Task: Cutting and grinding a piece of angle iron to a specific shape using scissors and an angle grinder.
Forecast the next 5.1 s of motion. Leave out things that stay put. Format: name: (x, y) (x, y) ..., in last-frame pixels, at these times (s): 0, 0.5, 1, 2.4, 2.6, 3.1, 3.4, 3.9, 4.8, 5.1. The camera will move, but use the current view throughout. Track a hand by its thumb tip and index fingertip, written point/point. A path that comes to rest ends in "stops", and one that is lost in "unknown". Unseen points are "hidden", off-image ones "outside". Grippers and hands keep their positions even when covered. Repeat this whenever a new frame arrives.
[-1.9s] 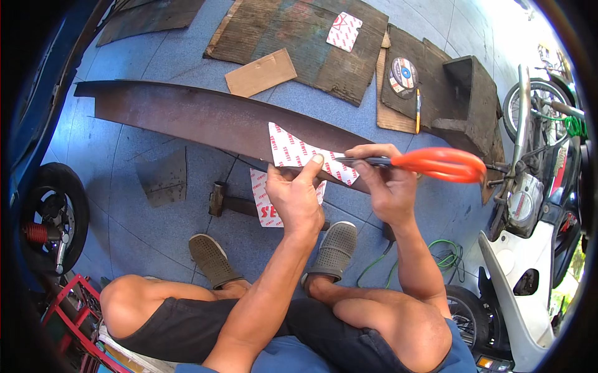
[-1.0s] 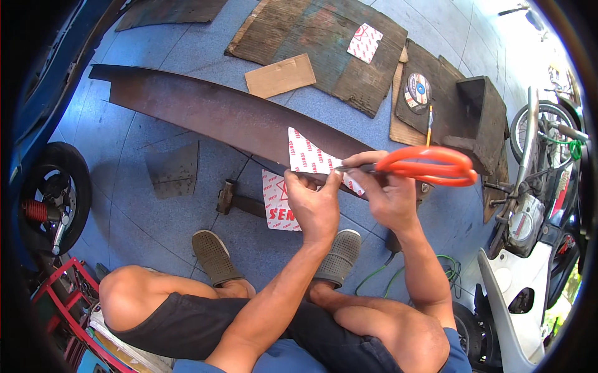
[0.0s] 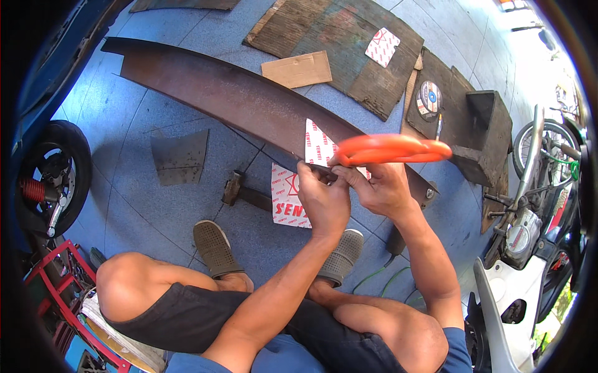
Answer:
long rusty angle iron piece: (266, 112) (266, 110) (265, 111) (265, 108) (266, 108) (265, 105) (259, 102) stops
orange-handled scissors: (369, 152) (378, 160) (374, 161) (361, 155) (356, 148) (374, 109) (351, 100) (356, 85) (367, 86) (359, 92)
right hand: (340, 173)/(337, 157) (343, 170)/(342, 162) (342, 172)/(339, 160) (328, 167)/(324, 152) (326, 168)/(323, 151) (319, 133)/(324, 126) (312, 130)/(324, 131) (314, 110)/(325, 121) (320, 108)/(331, 110) (314, 108)/(328, 110)

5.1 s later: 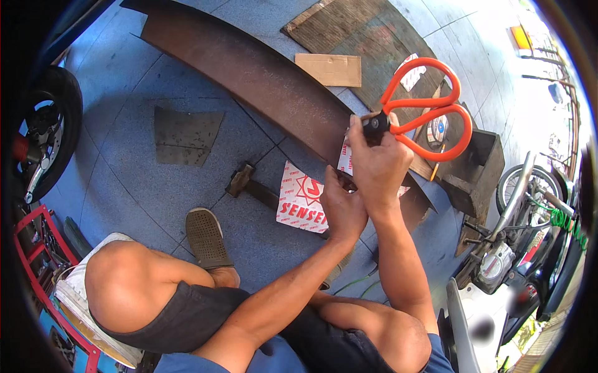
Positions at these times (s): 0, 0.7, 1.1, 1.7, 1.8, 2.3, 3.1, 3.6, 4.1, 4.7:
long rusty angle iron piece: (285, 97) (304, 116) (317, 134) (332, 139) (338, 141) (354, 131) (327, 144) (317, 132) (332, 130) (334, 137)
orange-handled scissors: (400, 117) (379, 180) (399, 180) (479, 164) (484, 177) (464, 168) (464, 177) (460, 168) (464, 230) (454, 242)
curved red-and-white paper template: (348, 159) (349, 168) (363, 183) (427, 143) stops
left hand: (367, 179)/(349, 178) (360, 181)/(344, 162) (339, 191)/(334, 167) (347, 180)/(339, 165) (350, 177)/(342, 164) (362, 166)/(353, 153) (296, 118)/(250, 112) (302, 119)/(278, 97) (321, 102)/(317, 96) (330, 108)/(310, 98)
right hand: (354, 120)/(365, 126) (376, 190)/(392, 179) (397, 198)/(396, 193) (470, 166)/(458, 170) (477, 178)/(464, 178) (461, 174)/(445, 179) (449, 172)/(441, 172) (448, 163)/(450, 163) (463, 229)/(452, 216) (441, 216)/(447, 211)

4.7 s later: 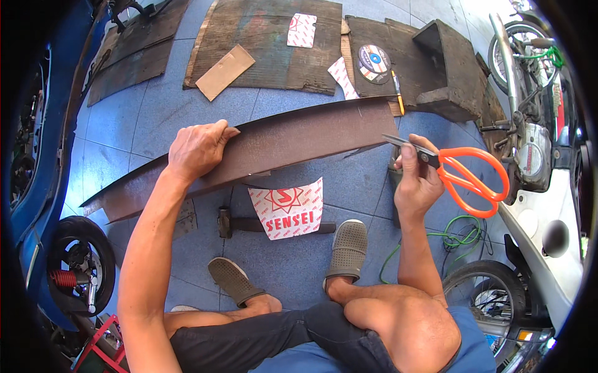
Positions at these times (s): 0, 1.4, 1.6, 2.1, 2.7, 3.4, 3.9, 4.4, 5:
long rusty angle iron piece: (257, 149) (224, 154) (222, 156) (224, 157) (223, 154) (256, 148) (246, 128) (240, 154) (247, 161)
orange-handled scissors: (444, 166) (307, 84) (296, 87) (285, 93) (337, 73) (385, 193) (329, 198) stops
left hand: (234, 132)/(217, 136) (233, 117)/(224, 124) (232, 120)/(224, 126) (233, 123)/(225, 127) (232, 120)/(221, 127) (224, 134)/(211, 139) (223, 109)/(210, 117) (229, 134)/(218, 139) (244, 151)/(233, 155)
right hand: (406, 148)/(413, 137) (268, 112)/(269, 105) (260, 114)/(261, 108) (251, 124)/(251, 116) (293, 93)/(294, 92) (358, 205)/(357, 211) (325, 222)/(328, 227) (337, 238)/(338, 232) (334, 232)/(336, 225)

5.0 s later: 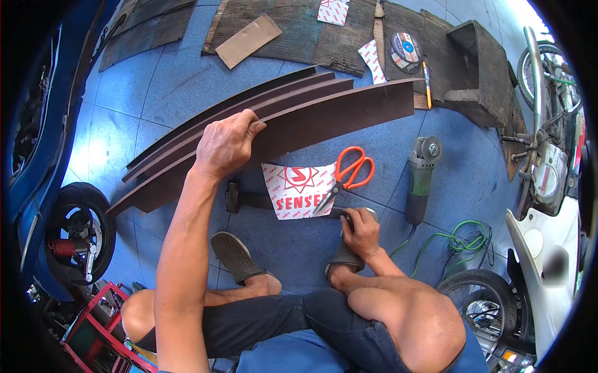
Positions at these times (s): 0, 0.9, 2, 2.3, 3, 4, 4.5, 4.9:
long rusty angle iron piece: (264, 135) (262, 129) (260, 140) (259, 141) (250, 140) (259, 132) (262, 126) (258, 125)
orange-handled scissors: (343, 181) (347, 189) (364, 185) stops
curved red-and-white paper template: (373, 63) (373, 63) (373, 76) (377, 68) (306, 126) (316, 122) (326, 113) (325, 110)
left hand: (262, 124)/(250, 127) (251, 101)/(238, 105) (249, 114)/(235, 119) (258, 111)/(244, 114) (273, 117)/(245, 112) (275, 119)/(241, 112) (275, 114)/(243, 107) (275, 111)/(242, 107)
right hand: (344, 218)/(347, 211) (347, 198)/(346, 178) (364, 70)/(368, 58) (369, 63)/(380, 58) (316, 145)/(305, 116) (345, 136)/(340, 114) (362, 131)/(363, 114) (362, 126)/(358, 112)

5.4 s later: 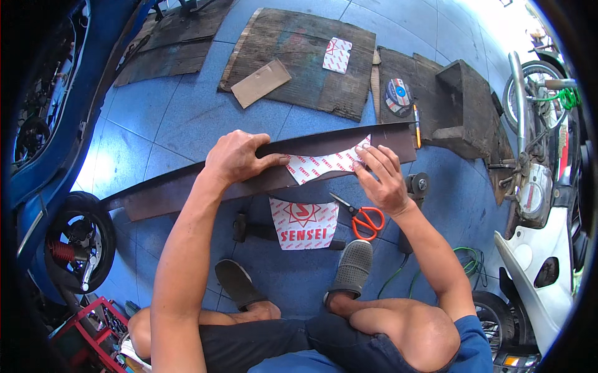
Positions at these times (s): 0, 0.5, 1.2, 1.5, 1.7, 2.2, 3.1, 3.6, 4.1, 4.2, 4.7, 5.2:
long rusty angle iron piece: (264, 173) (267, 187) (251, 197) (236, 189) (231, 190) (207, 201) (191, 215) stops
curved red-and-white paper template: (329, 162) (333, 177) (323, 201) (310, 226) hidden hidden hidden hidden hidden hidden hidden hidden
left hand: (288, 163)/(260, 154) (290, 178)/(266, 169) (299, 176)/(281, 170) (304, 162)/(299, 162) (305, 152)/(301, 151) (295, 157)/(287, 138) (228, 168)/(218, 143) (209, 160)/(207, 154) (211, 228)/(205, 216) (183, 299)/(176, 279) unknown
right hand: (360, 173)/(357, 166) (356, 189)/(355, 181) (354, 204)/(355, 185) (363, 201)/(360, 182) (351, 200)/(347, 181) (303, 197)/(301, 178) (322, 146)/(320, 130) (204, 139)/(197, 119) outside/(303, 365) outside unknown

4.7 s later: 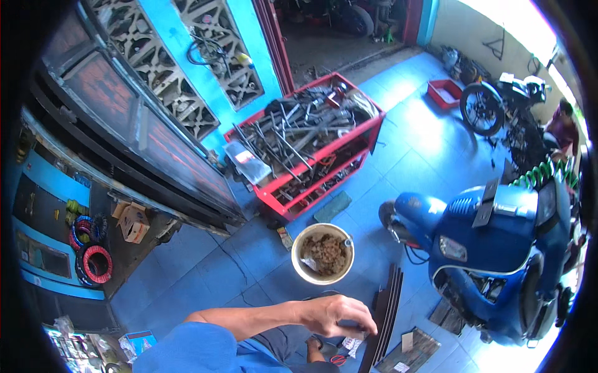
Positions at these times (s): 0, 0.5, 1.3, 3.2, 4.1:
left hand: (356, 339)/(373, 333) outside (83, 268)/(100, 299) (292, 177)/(316, 197) (296, 236)/(311, 223)
right hand: outside outside (280, 330)/(285, 330) (264, 159)/(298, 154) (314, 182)/(319, 180)

